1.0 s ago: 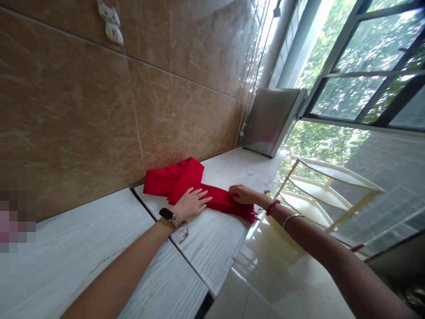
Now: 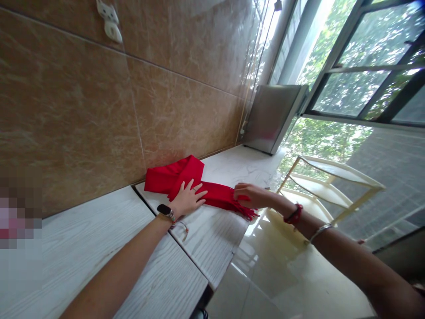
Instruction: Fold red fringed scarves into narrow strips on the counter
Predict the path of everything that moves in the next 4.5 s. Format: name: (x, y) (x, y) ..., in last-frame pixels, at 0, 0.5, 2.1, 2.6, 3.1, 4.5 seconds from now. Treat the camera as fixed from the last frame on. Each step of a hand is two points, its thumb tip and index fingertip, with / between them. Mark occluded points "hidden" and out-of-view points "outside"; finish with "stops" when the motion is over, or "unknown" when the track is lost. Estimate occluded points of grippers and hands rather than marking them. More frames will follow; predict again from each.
red fringed scarf folded into a looped strip: (194, 179) (196, 180) (186, 190) (185, 190) (189, 190) (189, 190)
left hand: (205, 201)/(207, 193) (205, 201)/(207, 193) (162, 185)/(158, 174) (160, 184)/(154, 174) (114, 236)/(117, 219) unknown
right hand: (242, 202)/(241, 206) (243, 204)/(242, 210) (185, 172)/(180, 173) (173, 176)/(174, 176) unknown

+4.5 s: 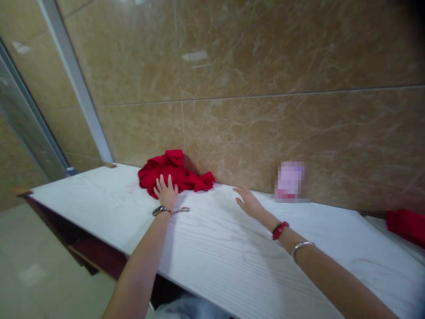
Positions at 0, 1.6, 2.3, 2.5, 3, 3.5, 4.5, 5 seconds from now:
loose red fringed scarf: (186, 180) hidden (301, 212) (301, 214) (299, 211) (302, 214) (305, 212) (310, 214)
left hand: (176, 186)/(169, 176) (198, 194)/(195, 180) (260, 211)/(272, 197) (267, 221)/(280, 210) (253, 213)/(272, 206) (257, 214)/(275, 208) (309, 225)/(309, 221) (312, 229)/(306, 227)

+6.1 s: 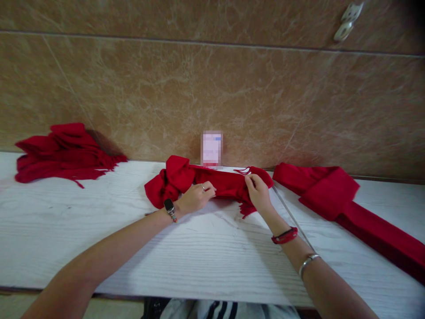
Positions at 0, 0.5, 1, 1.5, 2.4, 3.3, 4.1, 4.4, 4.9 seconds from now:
loose red fringed scarf: (214, 180) (220, 182) (207, 190) (211, 189) (206, 196) (206, 201) (203, 200) (205, 199) (206, 203)
left hand: (212, 194)/(211, 197) (179, 167)/(182, 171) (177, 168)/(184, 168) (199, 194)/(206, 196) (190, 200)/(197, 204) (179, 176)/(180, 165) (202, 182)/(207, 173) (202, 184)/(207, 183) (209, 182)/(212, 184)
right hand: (246, 177)/(245, 182) (285, 170)/(279, 177) (239, 186)/(238, 178) (231, 199)/(228, 200) (259, 177)/(254, 176) (249, 181)/(247, 176) (236, 187)/(232, 183) (241, 184)/(236, 182) (250, 178)/(246, 175)

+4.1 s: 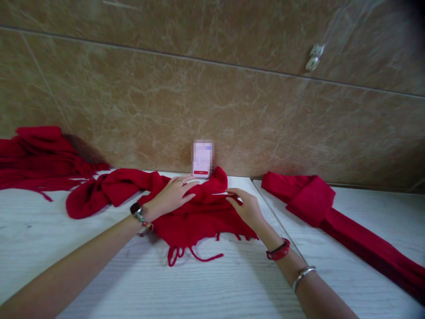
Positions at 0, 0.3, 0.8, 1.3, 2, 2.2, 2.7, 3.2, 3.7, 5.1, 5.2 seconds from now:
loose red fringed scarf: (194, 211) (196, 210) (198, 215) (204, 213) (213, 203) (219, 188) (193, 194) (188, 200) (202, 191) (198, 205) (198, 205)
left hand: (193, 191)/(198, 182) (194, 194)/(199, 193) (201, 192)/(204, 194) (199, 194)/(198, 192) (219, 168)/(219, 171) (211, 138)/(213, 141) (198, 146)/(200, 150) (197, 156)/(197, 160) (194, 156)/(188, 163) (196, 181)/(197, 179) (195, 176)/(195, 176)
right hand: (228, 197)/(224, 193) (233, 193)/(228, 192) (242, 187)/(238, 184) (245, 185)/(240, 182) (246, 158)/(241, 158) (242, 138)/(238, 137) (208, 161)/(202, 160) (204, 166)/(206, 171) (235, 151)/(232, 155) (214, 169)/(214, 172) (220, 169)/(220, 174)

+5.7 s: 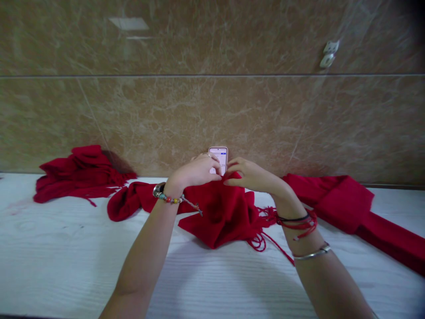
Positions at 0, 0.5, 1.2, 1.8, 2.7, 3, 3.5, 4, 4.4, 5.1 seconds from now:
loose red fringed scarf: (219, 213) (219, 213) (234, 206) (232, 211) (235, 211) (233, 203) (233, 202) (230, 209) stops
left hand: (220, 178)/(221, 178) (219, 178)/(219, 179) (211, 177)/(212, 180) (214, 179)/(214, 180) (209, 181)/(212, 182) (206, 197)/(206, 186) (208, 180)/(210, 181) (216, 168)/(216, 171) (210, 177)/(213, 178) (215, 176)/(215, 178)
right hand: (227, 181)/(223, 180) (222, 182)/(219, 183) (246, 165)/(245, 168) (223, 172)/(223, 172) (225, 169)/(222, 172) (245, 154)/(243, 156) (243, 154)/(241, 157) (228, 175)/(225, 169) (232, 160)/(232, 161) (224, 178)/(218, 169)

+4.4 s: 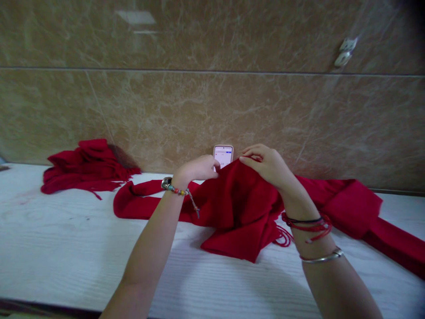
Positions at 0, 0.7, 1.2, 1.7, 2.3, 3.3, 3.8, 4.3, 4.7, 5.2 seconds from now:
loose red fringed scarf: (236, 206) (236, 208) (240, 201) (238, 210) (240, 205) (243, 200) (242, 211) (250, 201) (246, 205) (244, 210)
left hand: (216, 175)/(218, 176) (221, 174)/(221, 176) (208, 179)/(210, 182) (216, 179)/(219, 181) (211, 180)/(212, 181) (209, 179)/(209, 179) (217, 176)/(216, 181) (213, 178)/(213, 179) (214, 172)/(217, 174) (217, 174)/(221, 176)
right hand: (240, 158)/(239, 160) (230, 177)/(225, 167) (257, 153)/(258, 157) (229, 182)/(226, 176) (236, 172)/(235, 169) (262, 153)/(261, 158) (235, 178)/(230, 171) (256, 151)/(255, 154) (244, 171)/(240, 161) (232, 177)/(226, 173)

